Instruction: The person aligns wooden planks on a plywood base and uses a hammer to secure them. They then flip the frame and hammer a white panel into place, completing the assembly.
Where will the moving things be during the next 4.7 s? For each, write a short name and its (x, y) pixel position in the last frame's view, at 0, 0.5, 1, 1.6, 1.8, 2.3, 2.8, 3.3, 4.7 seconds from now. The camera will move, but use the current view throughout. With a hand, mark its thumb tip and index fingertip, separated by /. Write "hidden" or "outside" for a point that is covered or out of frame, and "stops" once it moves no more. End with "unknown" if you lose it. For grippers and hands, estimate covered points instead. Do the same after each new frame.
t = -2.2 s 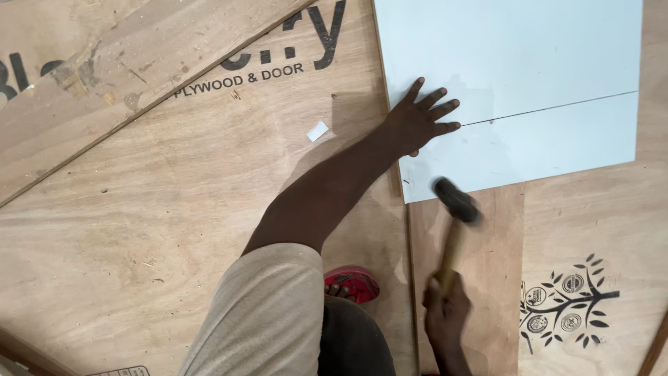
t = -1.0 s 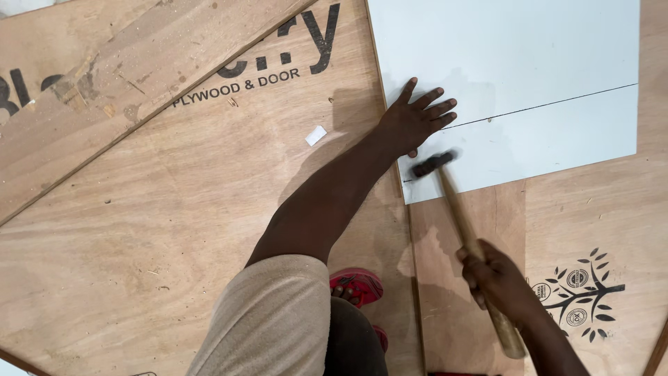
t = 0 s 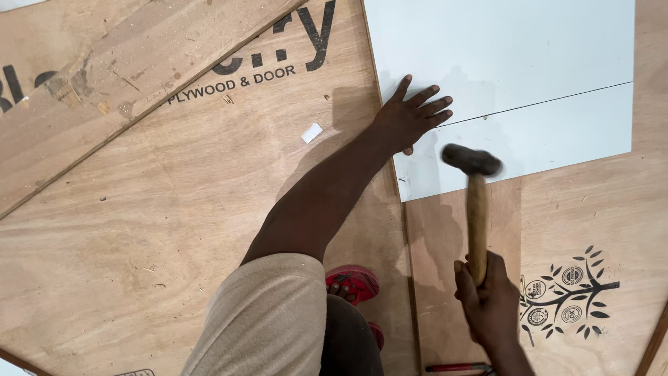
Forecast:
wooden-handled ball-peen hammer: (477, 225) (516, 262) (491, 291) (403, 258) (468, 289) (478, 243) (450, 229) (479, 254) (407, 265)
white laminated panel with a black line: (504, 68) (507, 71) (514, 76) (517, 79) (514, 75) (498, 81) (477, 89) (463, 93) (456, 104)
left hand: (405, 155)/(449, 114) (407, 158)/(451, 117) (412, 162)/(457, 121) (415, 165)/(462, 123) (412, 162)/(459, 122) (400, 168)/(448, 117) (384, 173)/(432, 122) (393, 174)/(435, 124) (396, 183)/(434, 134)
right hand: (460, 268)/(472, 264) (461, 282)/(464, 282) (448, 279)/(451, 276) (410, 279)/(422, 270) (440, 294)/(438, 296) (464, 253)/(461, 256) (451, 258)/(460, 254) (462, 258)/(464, 260) (385, 287)/(396, 290)

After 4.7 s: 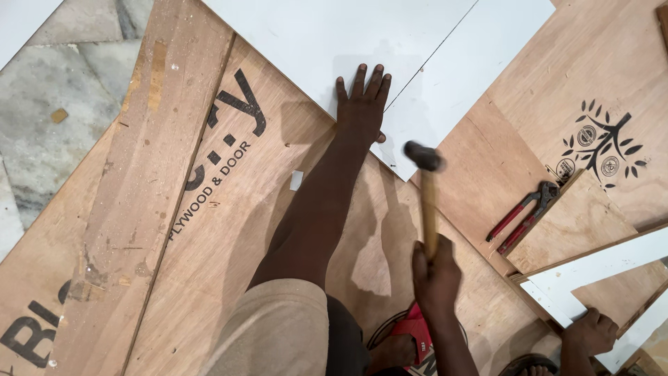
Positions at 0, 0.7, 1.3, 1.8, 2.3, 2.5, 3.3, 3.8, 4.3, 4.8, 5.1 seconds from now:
wooden-handled ball-peen hammer: (429, 214) (472, 266) (412, 213) (412, 212) (417, 213) (455, 267) (431, 216) (429, 244) (422, 241) (403, 224) (447, 263)
white laminated panel with a black line: (391, 29) (392, 25) (393, 22) (391, 23) (387, 31) (390, 29) (386, 20) (373, 23) (367, 40) (376, 41) (375, 38)
left hand: (381, 140)/(388, 72) (380, 138)/(388, 72) (379, 137)/(388, 71) (379, 141)/(388, 74) (376, 139)/(384, 74) (375, 141)/(383, 77) (376, 130)/(364, 91) (358, 119)/(357, 126) (352, 132)/(347, 135) (348, 136)/(361, 149) (348, 138)/(357, 153)
right hand: (420, 244)/(431, 240) (433, 251)/(429, 256) (413, 236)/(421, 235) (407, 241)/(417, 236) (410, 238)/(420, 235) (423, 255)/(425, 249) (418, 237)/(427, 235) (417, 246)/(419, 250) (410, 244)/(412, 251) (397, 240)/(407, 238) (411, 256)/(417, 257)

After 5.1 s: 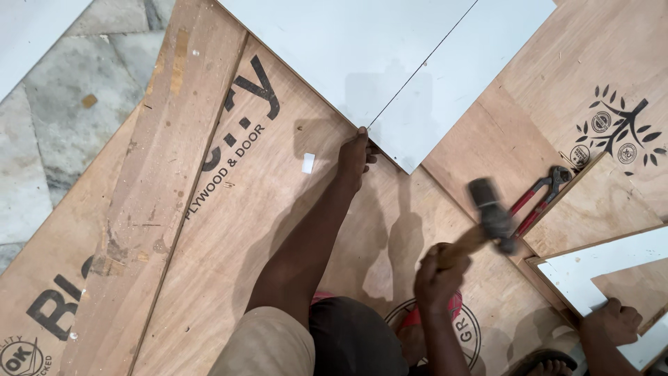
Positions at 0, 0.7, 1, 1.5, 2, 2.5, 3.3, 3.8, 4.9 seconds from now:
wooden-handled ball-peen hammer: (467, 244) (456, 211) (418, 204) (459, 203) (438, 216) (438, 216) (527, 246) stops
white laminated panel with a black line: (388, 25) (383, 26) (375, 25) (377, 23) (379, 23) (375, 22) (413, 46) (445, 36) outside
left hand: (364, 128)/(374, 143) (340, 122)/(375, 144) (336, 125)/(368, 141) (340, 121)/(369, 141) (338, 120)/(368, 137) (336, 120)/(362, 130) (366, 160)/(393, 192) (394, 186)/(435, 128) unknown
right hand: (431, 243)/(437, 244) (435, 235)/(448, 230) (414, 226)/(425, 221) (436, 233)/(449, 229) (421, 232)/(434, 226) (433, 239)/(441, 236) (500, 124)/(480, 130) (597, 86)/(581, 103) outside

